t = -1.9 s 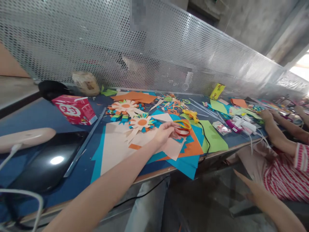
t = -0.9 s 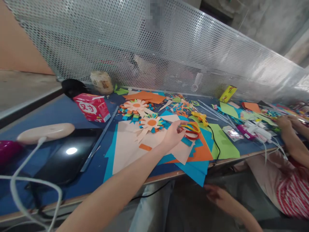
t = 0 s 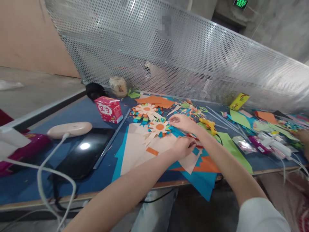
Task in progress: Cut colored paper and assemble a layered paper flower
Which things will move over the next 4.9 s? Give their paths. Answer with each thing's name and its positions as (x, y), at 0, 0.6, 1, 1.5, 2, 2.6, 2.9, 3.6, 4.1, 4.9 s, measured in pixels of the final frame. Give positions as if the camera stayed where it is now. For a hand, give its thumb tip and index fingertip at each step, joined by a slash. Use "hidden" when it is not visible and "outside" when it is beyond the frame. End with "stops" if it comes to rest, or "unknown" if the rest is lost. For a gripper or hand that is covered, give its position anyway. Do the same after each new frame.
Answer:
layered paper flower with orange center: (160, 127) (160, 128) (178, 114) (193, 117) (188, 125) (180, 117) stops
right hand: (171, 125)/(169, 122) (167, 123)/(168, 122) (185, 108)/(190, 105) (200, 112)/(205, 107) (193, 118)/(198, 109) (182, 124)/(185, 116) (184, 121)/(187, 119) (187, 118)/(187, 118) (184, 120)/(185, 118) (189, 116)/(191, 118)

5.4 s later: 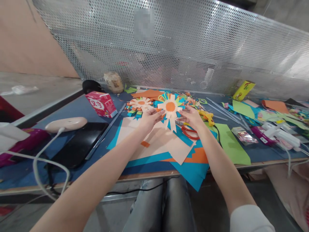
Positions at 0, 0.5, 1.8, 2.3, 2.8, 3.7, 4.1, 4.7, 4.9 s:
layered paper flower with orange center: (170, 107) (167, 107) (166, 115) (160, 115) (163, 120) (162, 121) (163, 122) stops
orange paper sheet: (147, 94) (147, 94) (147, 94) (147, 94) (147, 94) (142, 92) (140, 92) (139, 96) (150, 105)
left hand: (166, 112)/(158, 115) (163, 110)/(158, 109) (163, 115)/(159, 116) (159, 112)/(157, 113) (160, 119)/(160, 117) (164, 123)/(163, 118) unknown
right hand: (179, 111)/(181, 109) (179, 113)/(181, 108) (148, 151)/(139, 154) (150, 150)/(144, 152) (182, 97)/(179, 97) (153, 96)/(149, 93) (149, 95)/(150, 95) (167, 97)/(160, 93) (180, 118)/(177, 109)

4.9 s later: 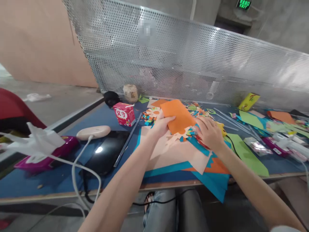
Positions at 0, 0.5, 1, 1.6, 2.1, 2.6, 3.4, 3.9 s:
layered paper flower with orange center: (182, 135) (182, 135) (182, 135) (182, 135) (182, 135) (186, 135) (176, 133) (180, 132)
red and yellow scissors: (203, 141) (203, 141) (205, 139) (225, 123) (223, 115) (255, 119) (251, 118) (252, 118)
orange paper sheet: (178, 117) (179, 119) (173, 116) (177, 115) (197, 118) (220, 111) (213, 115) (214, 117)
left hand: (177, 117)/(174, 109) (175, 121)/(174, 115) (171, 118)/(170, 113) (175, 118)/(174, 112) (180, 123)/(179, 122) (185, 137)/(181, 127) (173, 131)/(171, 119) (176, 130)/(170, 116)
right hand: (197, 128)/(194, 120) (205, 140)/(207, 138) (204, 139)/(206, 138) (210, 123)/(214, 122) (206, 116)/(211, 113) (231, 112)/(230, 106) (224, 112)/(219, 107) (223, 113)/(221, 111)

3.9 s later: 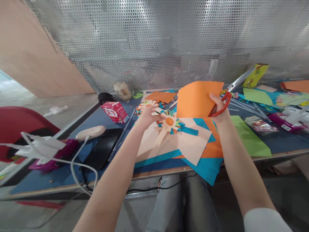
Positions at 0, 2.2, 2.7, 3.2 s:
layered paper flower with orange center: (169, 121) (167, 104) stops
orange paper sheet: (199, 99) (201, 113) stops
left hand: (166, 120)/(160, 107) (164, 108)/(160, 101) stops
right hand: (210, 93)/(209, 91) (211, 103)/(199, 100) unknown

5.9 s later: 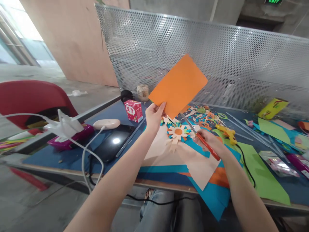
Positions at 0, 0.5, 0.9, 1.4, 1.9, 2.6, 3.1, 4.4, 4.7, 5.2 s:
orange paper sheet: (179, 86) (187, 86) (188, 84) (189, 83) (189, 83) (189, 84) (189, 85) (191, 89) (190, 89) (192, 91)
left hand: (166, 103)/(164, 104) (171, 105)/(169, 107) (171, 105)/(169, 109) (171, 105)/(168, 110) (172, 105)/(169, 109) (172, 106)/(169, 109) (173, 106)/(170, 109) (175, 107)/(172, 110) stops

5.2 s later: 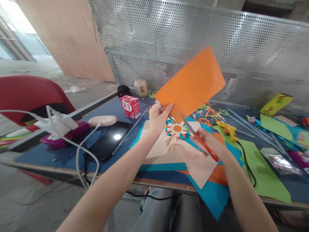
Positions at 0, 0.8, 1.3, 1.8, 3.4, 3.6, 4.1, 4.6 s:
orange paper sheet: (192, 85) (193, 85) (191, 85) (194, 88) (195, 91) (192, 93) (177, 108) (178, 108)
right hand: (186, 139)/(194, 138) (187, 139)/(194, 139) (187, 138)/(194, 138) (187, 137)/(194, 137) (188, 135)/(195, 137) (188, 136)/(196, 137) (189, 135)/(194, 139) (191, 131)/(194, 140)

